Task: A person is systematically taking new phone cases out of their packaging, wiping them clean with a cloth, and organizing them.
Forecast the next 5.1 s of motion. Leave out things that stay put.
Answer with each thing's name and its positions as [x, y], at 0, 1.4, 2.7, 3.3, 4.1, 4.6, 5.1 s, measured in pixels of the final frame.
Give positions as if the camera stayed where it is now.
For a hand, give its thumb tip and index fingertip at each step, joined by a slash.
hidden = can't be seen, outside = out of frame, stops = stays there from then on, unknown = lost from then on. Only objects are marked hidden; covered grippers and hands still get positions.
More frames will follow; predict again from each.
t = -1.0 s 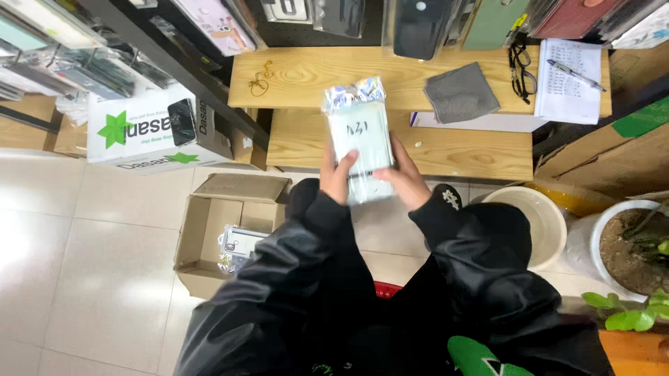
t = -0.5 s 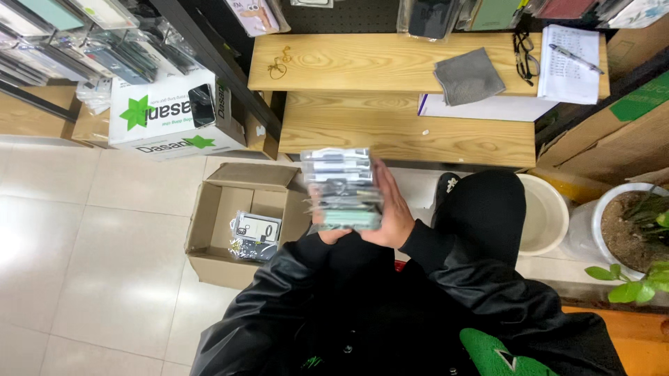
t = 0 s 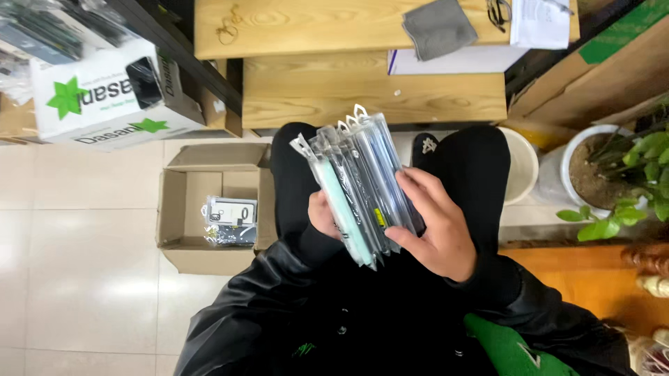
stack of packaged phone cases: [358, 188] [379, 197] [381, 196] [380, 195] [381, 195] [365, 186] [325, 164]
left hand: [321, 191]/[351, 190] [343, 189]/[350, 203] [339, 185]/[357, 195] [341, 187]/[358, 196] [346, 192]/[366, 196] [345, 197]/[358, 174] [333, 184]/[293, 132]
right hand: [383, 231]/[398, 176] [382, 248]/[382, 209] [368, 243]/[377, 211] [366, 246]/[367, 207] [366, 253]/[363, 209] [369, 236]/[402, 166] [339, 107]/[292, 143]

